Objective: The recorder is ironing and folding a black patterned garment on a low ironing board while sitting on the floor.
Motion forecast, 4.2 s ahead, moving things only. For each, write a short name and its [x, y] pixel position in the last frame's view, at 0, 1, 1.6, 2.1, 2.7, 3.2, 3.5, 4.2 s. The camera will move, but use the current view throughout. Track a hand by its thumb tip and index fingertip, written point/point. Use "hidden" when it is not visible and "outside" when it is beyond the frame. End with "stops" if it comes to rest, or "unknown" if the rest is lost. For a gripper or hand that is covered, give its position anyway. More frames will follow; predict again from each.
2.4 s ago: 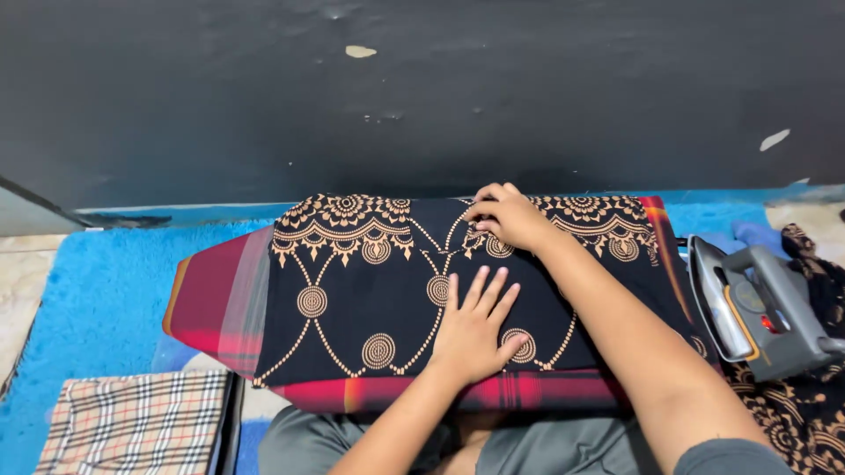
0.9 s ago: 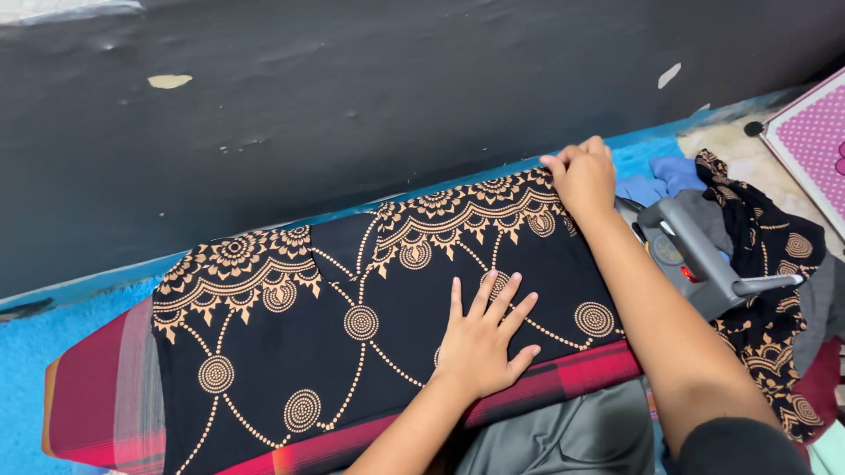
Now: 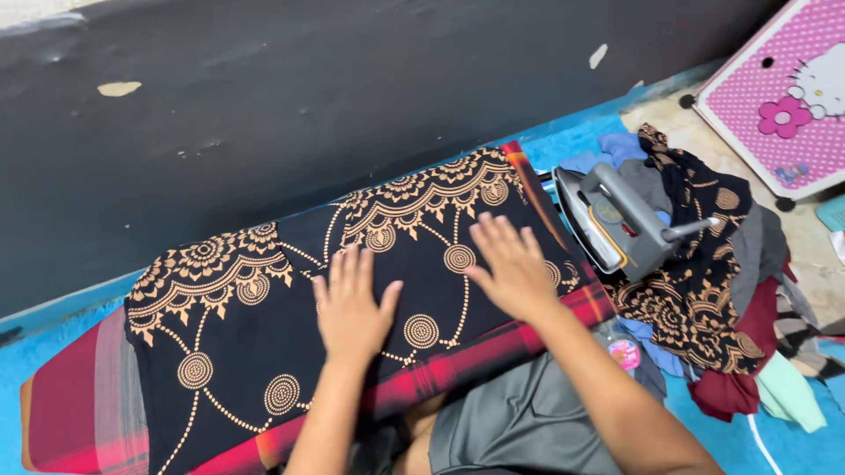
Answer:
black garment with gold pattern: [366, 301] [353, 302] [349, 298] [350, 295] [349, 301] [348, 301] [346, 302] [356, 302]
left hand: [393, 285]/[362, 251] [535, 264]/[534, 254] [531, 229]/[538, 229] [486, 156]/[493, 144] [502, 184]/[505, 177] [501, 195]/[507, 192] [504, 182]/[507, 184] [500, 293]/[473, 246]
right hand: [466, 272]/[473, 227] [560, 270]/[566, 250] [547, 302]/[584, 262] [555, 294]/[585, 271] [559, 290]/[582, 277] [556, 291]/[582, 276] [556, 291]/[582, 276] [458, 296]/[443, 263]

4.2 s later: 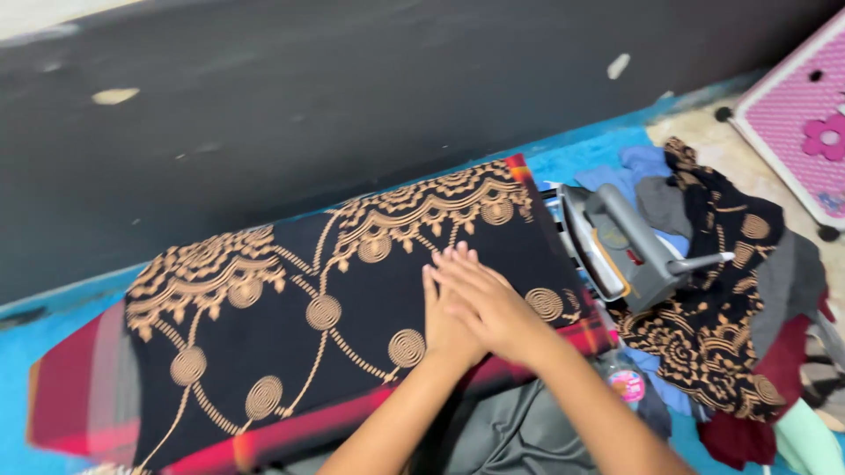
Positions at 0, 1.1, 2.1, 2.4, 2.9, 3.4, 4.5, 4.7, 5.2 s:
black garment with gold pattern: [353, 303] [353, 303] [354, 292] [366, 291] [356, 297] stops
clear spray bottle with pink nozzle: [625, 384] [625, 384] hidden hidden hidden hidden [642, 361] [687, 415] [542, 394]
left hand: [498, 305]/[473, 254] [189, 376]/[135, 378] [162, 421]/[152, 428] [175, 427]/[170, 429] [151, 422]/[107, 437] [308, 327]/[267, 294] [509, 367]/[511, 341] [291, 347]/[291, 335] [183, 402]/[150, 404]
right hand: [451, 306]/[438, 271] [324, 337]/[323, 291] [209, 385]/[190, 357] [168, 381]/[157, 334] [250, 394]/[232, 366] [470, 273]/[479, 232] [630, 350]/[654, 338] [665, 379]/[702, 341] [551, 322]/[541, 314]

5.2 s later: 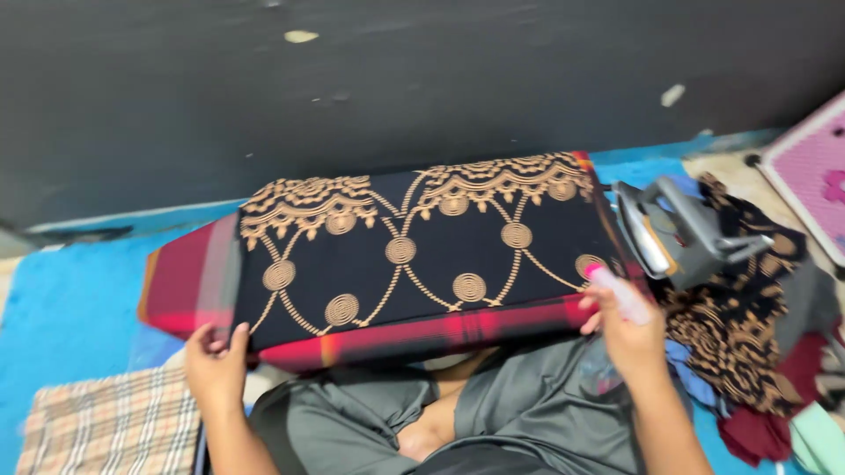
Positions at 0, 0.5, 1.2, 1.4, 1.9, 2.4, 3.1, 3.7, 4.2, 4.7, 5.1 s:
grey iron with white cord: [667, 234] [667, 234] [667, 234] [667, 234] [667, 234] [663, 232] [478, 249] [516, 272] [556, 204] [585, 282] [580, 231]
clear spray bottle with pink nozzle: [611, 327] [389, 360] [693, 360] [717, 362] [649, 337] stops
left hand: [245, 328]/[213, 326] [174, 367]/[156, 361] [415, 296]/[404, 271] [511, 310]/[490, 265] [565, 328]/[559, 274] [467, 281]/[466, 262] [405, 303]/[377, 273] stops
right hand: [609, 286]/[595, 283] [376, 341]/[370, 340] [679, 330]/[674, 324] [704, 333]/[715, 337] [680, 320]/[685, 322] [642, 193]/[675, 183] [445, 249]/[461, 225] [484, 276]/[502, 253] [520, 186]/[552, 164] [551, 287]/[584, 273] [546, 221]/[581, 205]

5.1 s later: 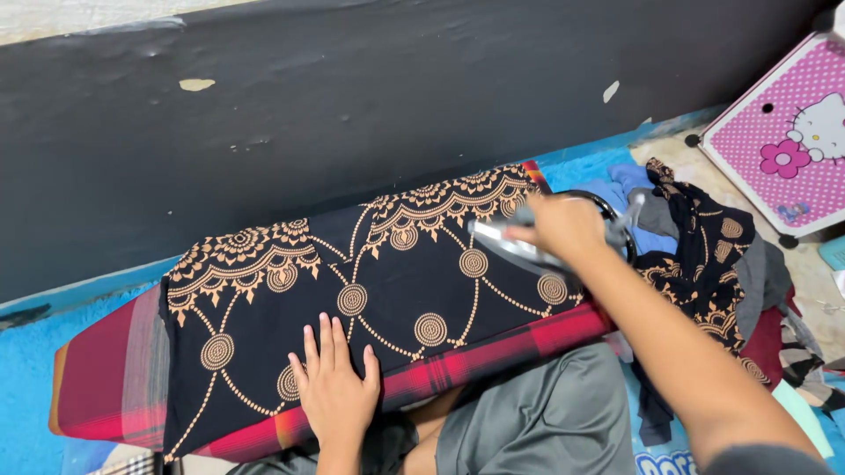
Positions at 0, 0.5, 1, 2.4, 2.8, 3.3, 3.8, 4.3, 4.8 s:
grey iron with white cord: [541, 241] [516, 270] [408, 267] [267, 299] [244, 308] [246, 319] [388, 307] [273, 351] [241, 347]
left hand: [366, 350]/[332, 321] [363, 348]/[330, 320] [363, 348]/[327, 318] [219, 400]/[205, 409] [217, 400]/[207, 407] [217, 399]/[205, 409] [199, 407]/[184, 417] stops
right hand: [504, 237]/[539, 215] [486, 276]/[508, 246] [373, 276]/[391, 247] [225, 310]/[255, 273] [196, 325]/[224, 281] [195, 327]/[223, 287] [361, 300]/[390, 270] [235, 357]/[265, 318] [192, 358]/[223, 313]

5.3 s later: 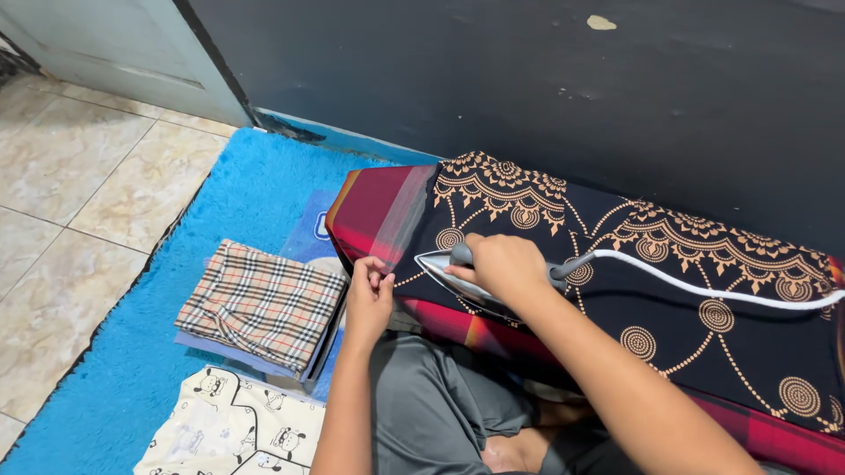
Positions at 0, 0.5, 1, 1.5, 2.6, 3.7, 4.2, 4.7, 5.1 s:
grey iron with white cord: [482, 277] [465, 272] [464, 282] [444, 286] [458, 267] [563, 245] [608, 348] [660, 317] [698, 386]
left hand: [393, 276]/[382, 267] [391, 276]/[379, 265] [340, 272]/[332, 264] [327, 277]/[326, 273] [386, 288]/[395, 305] [384, 284]/[388, 295] [506, 273]/[499, 258] [513, 288]/[508, 248] [567, 319]/[572, 280]
right hand: [445, 271]/[476, 253] [425, 268]/[453, 250] [432, 286]/[450, 258] [412, 296]/[439, 274] [426, 273]/[447, 250] [528, 230]/[557, 220] [564, 348]/[596, 329] [624, 302]/[654, 287] [654, 376]/[694, 366]

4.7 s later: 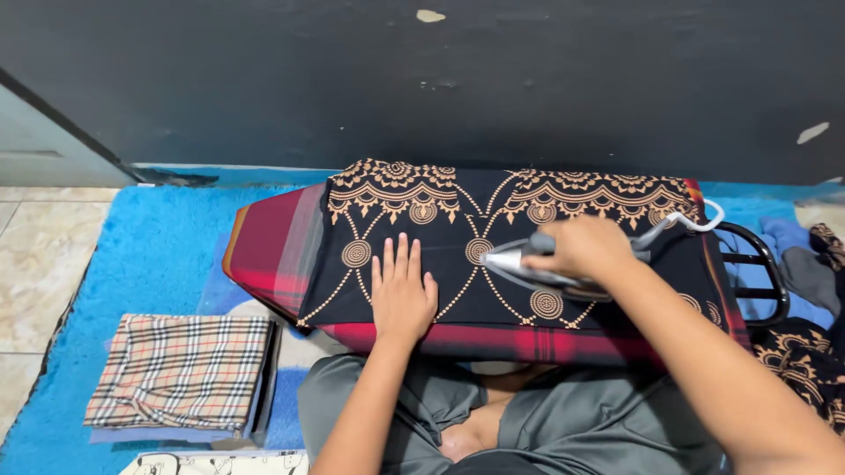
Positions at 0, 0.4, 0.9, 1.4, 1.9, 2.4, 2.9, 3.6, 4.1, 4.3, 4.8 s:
grey iron with white cord: [557, 267] [600, 318] [645, 247] [682, 317] [685, 247] [585, 302] [582, 206] [427, 247] [394, 244] [387, 246] [388, 278]
left hand: [428, 276]/[414, 240] [482, 292]/[477, 254] [514, 306]/[500, 264] [513, 306]/[498, 264] [510, 304]/[496, 261] [409, 268]/[387, 237] [360, 268]/[339, 239] [323, 271]/[317, 247] [307, 269]/[297, 244] [276, 266]/[277, 244] [302, 322]/[303, 326]
right hand: [524, 261]/[548, 240] [563, 321]/[594, 302] [613, 228]/[641, 215] [641, 304]/[683, 294] [654, 235]/[682, 221] [549, 304]/[579, 287] [553, 189]/[582, 179] [389, 244]/[415, 222] [352, 240]/[378, 217] [347, 247]/[371, 226] [351, 279]/[380, 256]

